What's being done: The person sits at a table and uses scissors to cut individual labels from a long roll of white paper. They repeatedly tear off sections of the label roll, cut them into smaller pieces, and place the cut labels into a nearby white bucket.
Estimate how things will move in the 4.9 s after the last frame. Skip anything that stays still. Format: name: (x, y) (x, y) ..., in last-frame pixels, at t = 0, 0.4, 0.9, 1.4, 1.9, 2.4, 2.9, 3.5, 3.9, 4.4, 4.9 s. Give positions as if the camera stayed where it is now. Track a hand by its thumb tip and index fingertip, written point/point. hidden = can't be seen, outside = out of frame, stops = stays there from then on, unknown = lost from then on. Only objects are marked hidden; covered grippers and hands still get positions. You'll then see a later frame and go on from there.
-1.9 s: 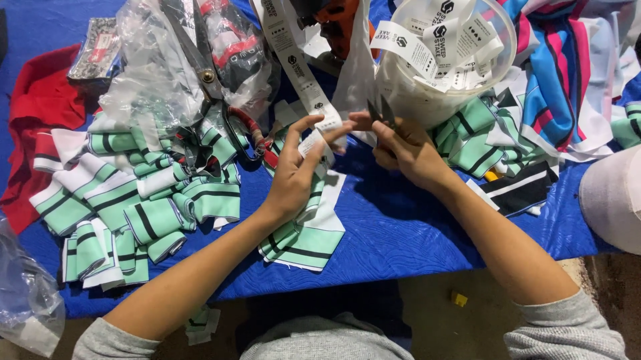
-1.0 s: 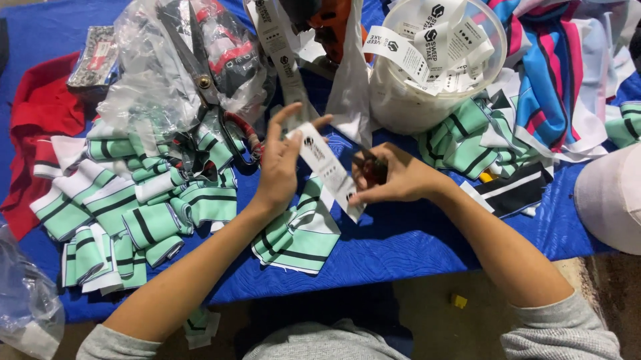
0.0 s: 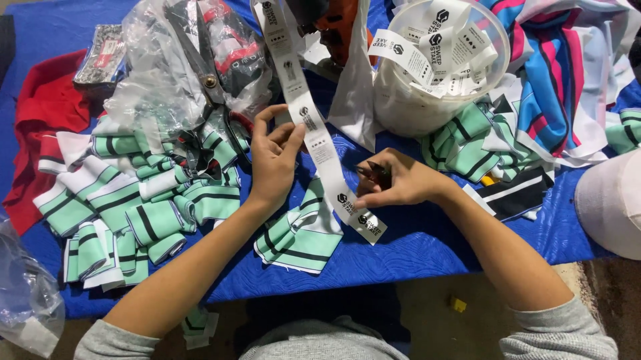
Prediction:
small thread snips: (377, 175) (386, 142) (381, 153) (371, 151) (372, 171) (370, 139) (362, 148) (358, 157) stops
long white printed label strip: (312, 128) (322, 122) (322, 122) (315, 116) (321, 111) (315, 115) (320, 115) (333, 117) stops
left hand: (302, 127)/(289, 105) (328, 148)/(321, 130) (340, 162)/(338, 138) (336, 160)/(326, 133) (350, 178)/(351, 162) (339, 158)/(325, 127) (334, 156)/(337, 128) (341, 175)/(347, 141) stops
right hand: (351, 211)/(371, 203) (353, 160)/(379, 162) (346, 177)/(375, 174) (345, 172)/(357, 169) (349, 196)/(368, 188) (370, 127)/(357, 158) (368, 150)/(353, 154) (358, 161)/(346, 168) (357, 164)/(356, 180) (357, 161)/(357, 182) (354, 159)/(371, 183)

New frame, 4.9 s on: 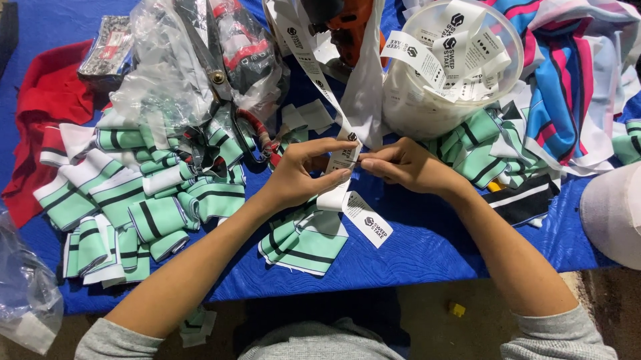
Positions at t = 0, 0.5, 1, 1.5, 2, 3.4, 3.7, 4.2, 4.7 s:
right hand: (362, 161)/(378, 186) (363, 161)/(372, 186) (364, 161)/(370, 185) (365, 161)/(349, 165) (363, 163)/(347, 168) (360, 163)/(344, 164) (359, 165)/(345, 171) (355, 163)/(369, 189) (351, 163)/(373, 189)

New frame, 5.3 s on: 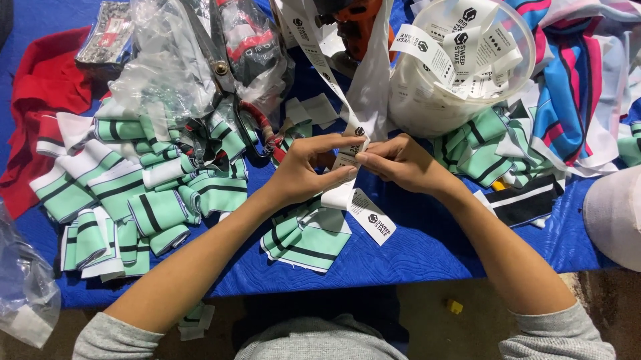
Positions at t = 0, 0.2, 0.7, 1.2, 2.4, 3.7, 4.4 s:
small thread snips: (365, 156) (364, 156) (371, 142) (374, 134) (388, 151) hidden hidden
long white printed label strip: (351, 113) (350, 112) (307, 59) stops
cut length of white labels: hidden hidden (346, 165) (351, 134) (340, 136) (486, 53) (469, 25)
left hand: (352, 175)/(362, 141) (353, 175)/(363, 140) (319, 135)/(329, 99) (309, 128)/(311, 85) (358, 148)/(357, 151) (475, 45)/(493, 40) (562, 76)/(531, 41)
right hand: (358, 158)/(374, 184) (358, 159)/(377, 183) (368, 154)/(355, 158) (374, 141)/(358, 129) (361, 154)/(366, 141) (387, 140)/(402, 155) (379, 136)/(404, 154)

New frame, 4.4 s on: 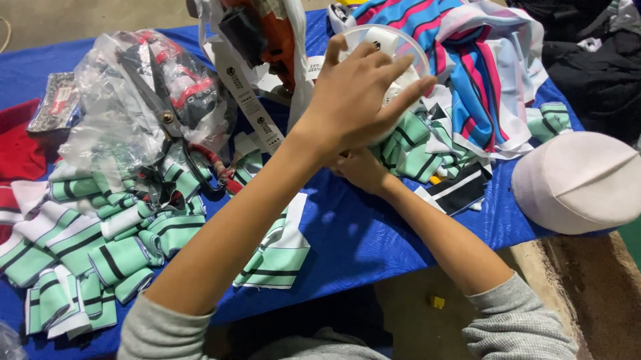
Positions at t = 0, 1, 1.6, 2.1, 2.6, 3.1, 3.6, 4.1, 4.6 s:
small thread snips: hidden (333, 142) (325, 157) (327, 163) (312, 162) (309, 166) (311, 168) stops
long white printed label strip: (249, 103) (271, 122) (280, 130) (262, 122) (259, 123) (260, 125) stops
left hand: (428, 88)/(412, 62) (307, 181)/(310, 171) (294, 169)/(269, 140) (285, 165)/(269, 139) (285, 167)/(285, 146) (294, 175)/(290, 144) (294, 177)/(296, 153) (299, 185)/(298, 157) (300, 182)/(296, 151)
right hand: (321, 155)/(345, 168) (313, 143)/(328, 176) (298, 164)/(311, 172) (311, 172)/(306, 172) (312, 148)/(313, 184) (314, 163)/(317, 185) (316, 167)/(329, 189) (318, 171)/(305, 183) (317, 169)/(314, 188)

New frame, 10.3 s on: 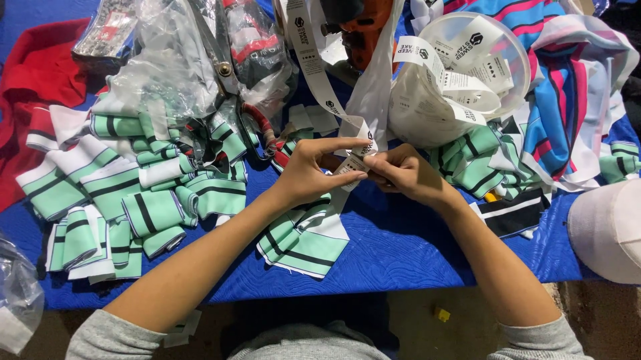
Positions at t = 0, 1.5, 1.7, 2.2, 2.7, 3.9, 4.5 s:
small thread snips: (364, 164) (385, 140) (394, 135) (391, 139) (388, 142) (383, 176) (396, 158)
long white printed label strip: (325, 98) (319, 84) (319, 84) (371, 49) (345, 95) (329, 111) (339, 117)
cut length of white labels: hidden (357, 138) (350, 125) (451, 83) (469, 88) stops
left hand: (362, 179)/(369, 140) (353, 142)/(355, 142) (353, 127)/(351, 133) (508, 99)/(464, 79) (383, 171)/(368, 148) (337, 136)/(334, 110) (357, 166)/(343, 123)
right hand: (364, 157)/(384, 187) (390, 142)/(363, 132) (396, 125)/(366, 132) (406, 133)/(387, 166) (392, 137)/(377, 147) (358, 187)/(364, 178) (371, 160)/(383, 166)

